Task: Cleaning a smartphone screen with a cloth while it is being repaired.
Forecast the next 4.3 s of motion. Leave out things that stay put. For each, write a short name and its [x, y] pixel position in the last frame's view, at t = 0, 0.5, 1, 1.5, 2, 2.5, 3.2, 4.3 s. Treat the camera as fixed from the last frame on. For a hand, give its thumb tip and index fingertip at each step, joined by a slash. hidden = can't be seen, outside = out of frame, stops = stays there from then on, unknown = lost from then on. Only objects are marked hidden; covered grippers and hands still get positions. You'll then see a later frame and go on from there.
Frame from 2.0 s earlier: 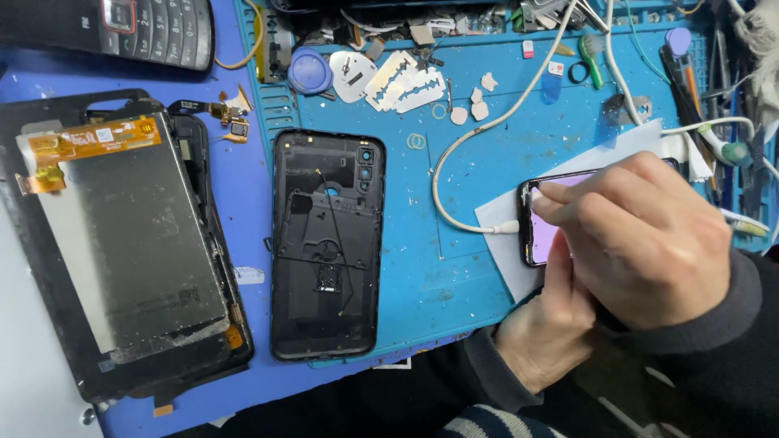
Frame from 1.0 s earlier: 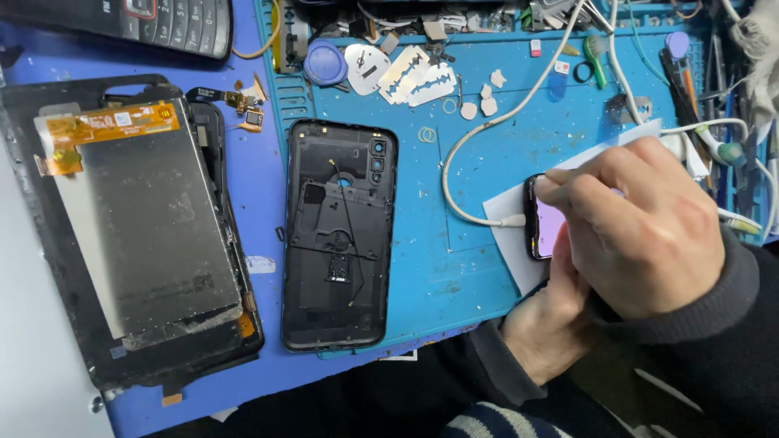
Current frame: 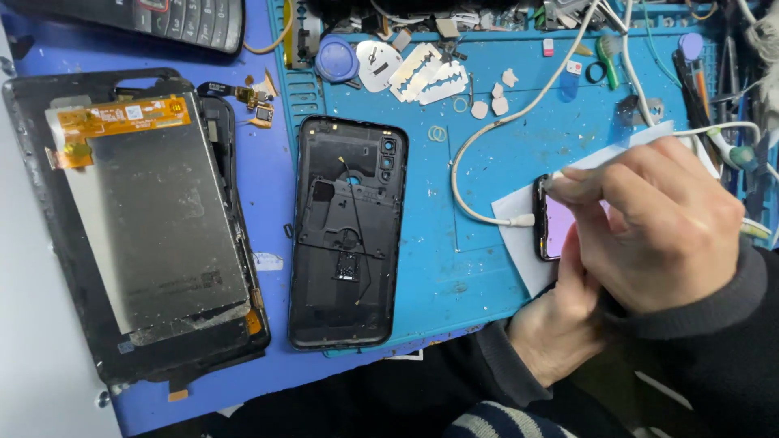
small white cleaning cloth wad: [554, 179] [556, 201] [556, 179] [557, 203] [545, 180] [559, 206] [562, 216] [548, 193]
left hand: [631, 269]/[639, 224] [635, 273]/[641, 223] [635, 275]/[646, 226] [630, 275]/[635, 230] [622, 282]/[640, 245] [621, 281]/[632, 235] [609, 279]/[621, 234] [616, 288]/[625, 238]
right hand: [571, 195]/[574, 190] [576, 217]/[574, 205] [581, 198]/[568, 192] [584, 217]/[570, 202] [570, 200]/[564, 191] [585, 223]/[567, 204] [574, 225]/[584, 224] [579, 217]/[567, 211]

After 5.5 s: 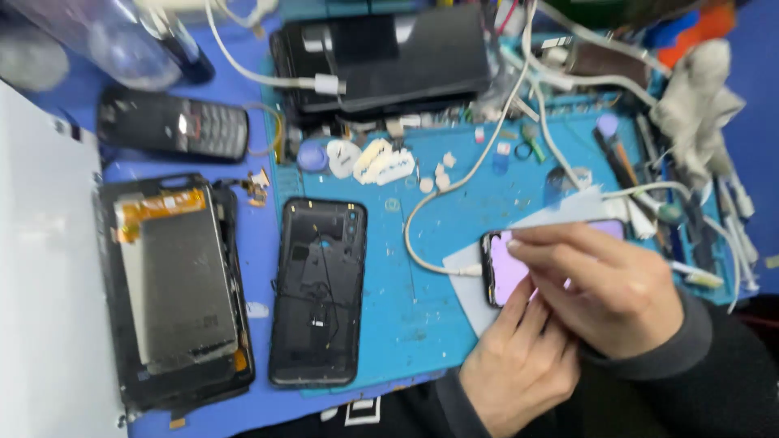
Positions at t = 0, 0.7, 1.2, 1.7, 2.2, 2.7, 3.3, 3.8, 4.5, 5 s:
small white cleaning cloth wad: [514, 245] [549, 270] [501, 263] [485, 267] [486, 268] [488, 278] [485, 272] [485, 265] [482, 255] [492, 277]
left hand: [564, 359]/[562, 314] [572, 370]/[575, 332] [565, 364]/[564, 330] [564, 381]/[557, 330] [571, 384]/[559, 331] [575, 390]/[566, 336] stops
right hand: [539, 273]/[519, 247] [559, 298]/[539, 279] [534, 274]/[511, 258] [504, 271]/[496, 271] [511, 278]/[499, 268] [513, 280]/[495, 272] [513, 278]/[498, 274] [512, 275]/[495, 269] [507, 266]/[492, 263] [515, 284]/[495, 273]

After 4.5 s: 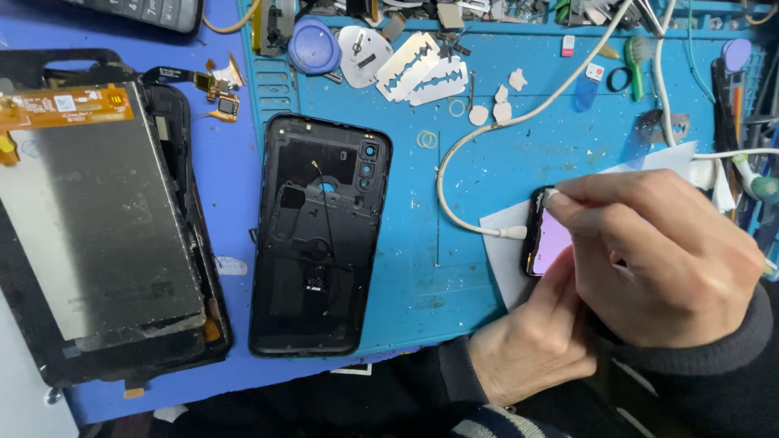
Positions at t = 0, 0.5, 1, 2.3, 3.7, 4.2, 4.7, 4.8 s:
small white cleaning cloth wad: [550, 195] [559, 227] [550, 195] [556, 213] [563, 201] [562, 222] [552, 197] [557, 227]
right hand: [580, 213]/[567, 210] [586, 239]/[569, 225] [579, 220]/[569, 216] [584, 232]/[572, 223] [590, 220]/[581, 214] [591, 237]/[579, 225] [582, 217]/[571, 213] [586, 237]/[573, 227]

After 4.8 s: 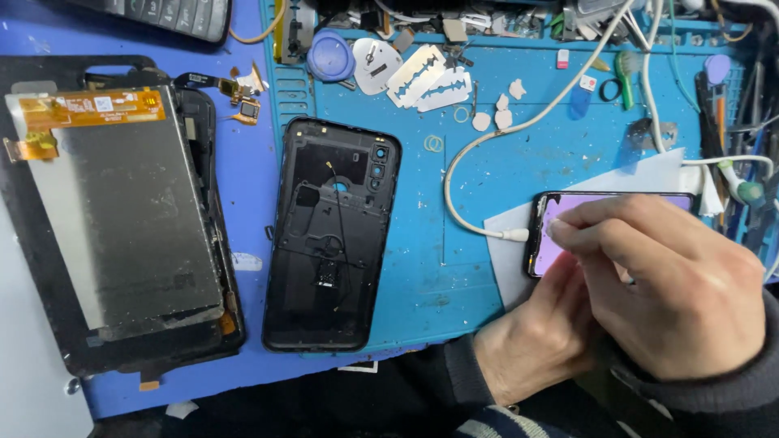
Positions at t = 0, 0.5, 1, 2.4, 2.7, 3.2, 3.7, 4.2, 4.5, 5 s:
small white cleaning cloth wad: [553, 226] [552, 195] [557, 215] [552, 194] [552, 196] [692, 233] [657, 268] [576, 248] [559, 238] [537, 214]
left hand: [590, 327]/[596, 278] [588, 329]/[595, 281] [586, 329]/[596, 279] [576, 333]/[583, 292] [579, 335]/[587, 292] [620, 333]/[646, 286] [616, 383]/[629, 352] [584, 337]/[592, 295] [588, 328]/[596, 282] [597, 329]/[610, 279]
right hand: [580, 235]/[567, 225] [578, 214]/[571, 215] [581, 225]/[574, 223] [573, 210]/[571, 213] [571, 214]/[568, 215] [686, 257]/[712, 238] [649, 276]/[681, 282] [598, 262]/[592, 244] [580, 263]/[571, 246] [557, 222]/[557, 223]

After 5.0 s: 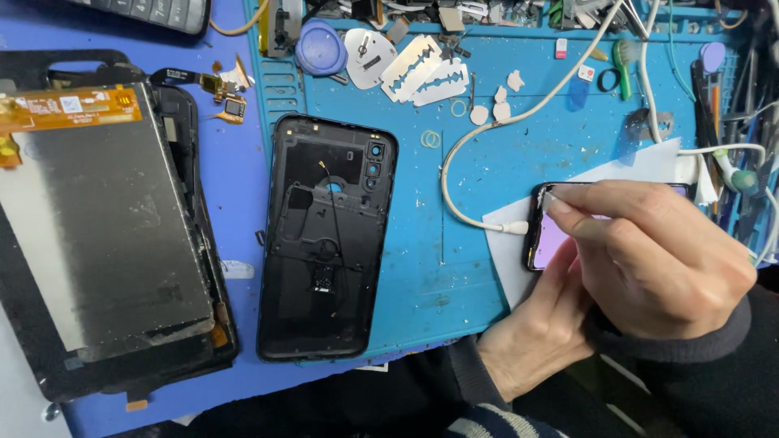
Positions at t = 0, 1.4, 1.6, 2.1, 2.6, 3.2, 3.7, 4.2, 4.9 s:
small white cleaning cloth wad: [549, 201] [553, 210] [556, 220] [553, 220] [555, 213] [555, 208] [560, 227] [571, 211] [577, 207]
left hand: [604, 319]/[618, 267] [611, 317]/[627, 266] [609, 320]/[625, 270] [607, 329]/[620, 277] [603, 330]/[605, 279] [606, 331]/[613, 277] [595, 330]/[601, 278] [610, 321]/[632, 266] [591, 320]/[601, 269]
right hand: [570, 209]/[572, 210] [587, 228]/[578, 227] [586, 236]/[574, 232] [585, 237]/[573, 236] [593, 234]/[577, 227] [586, 229]/[573, 224] [589, 238]/[573, 233] [605, 224]/[601, 215] [611, 229]/[587, 207]

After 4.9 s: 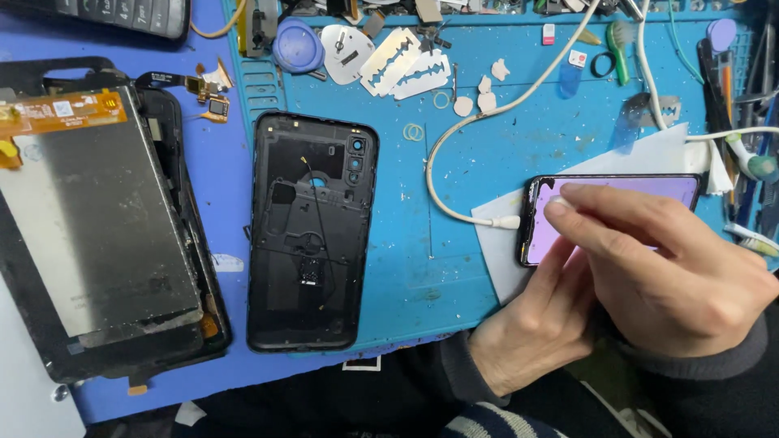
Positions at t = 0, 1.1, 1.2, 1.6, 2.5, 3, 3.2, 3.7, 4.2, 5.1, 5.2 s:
small white cleaning cloth wad: [555, 201] [547, 226] [545, 222] [538, 205] [537, 204] [537, 212] [535, 195] [536, 206] stops
left hand: [586, 318]/[596, 266] [607, 314]/[618, 259] [612, 315]/[621, 260] [612, 315]/[621, 259] [609, 321]/[619, 264] [603, 324]/[608, 269] [605, 326]/[612, 267] [604, 327]/[612, 268] [609, 325]/[622, 268] [602, 319]/[607, 265] [600, 323]/[604, 266]
right hand: [591, 222]/[562, 200] [581, 241]/[564, 223] [575, 231]/[559, 218] [573, 224]/[556, 209] [573, 225]/[555, 211] [576, 222]/[557, 213] [567, 212]/[555, 202] [571, 222]/[554, 215] [561, 214]/[551, 214] [569, 218]/[555, 214] [567, 220]/[554, 212]

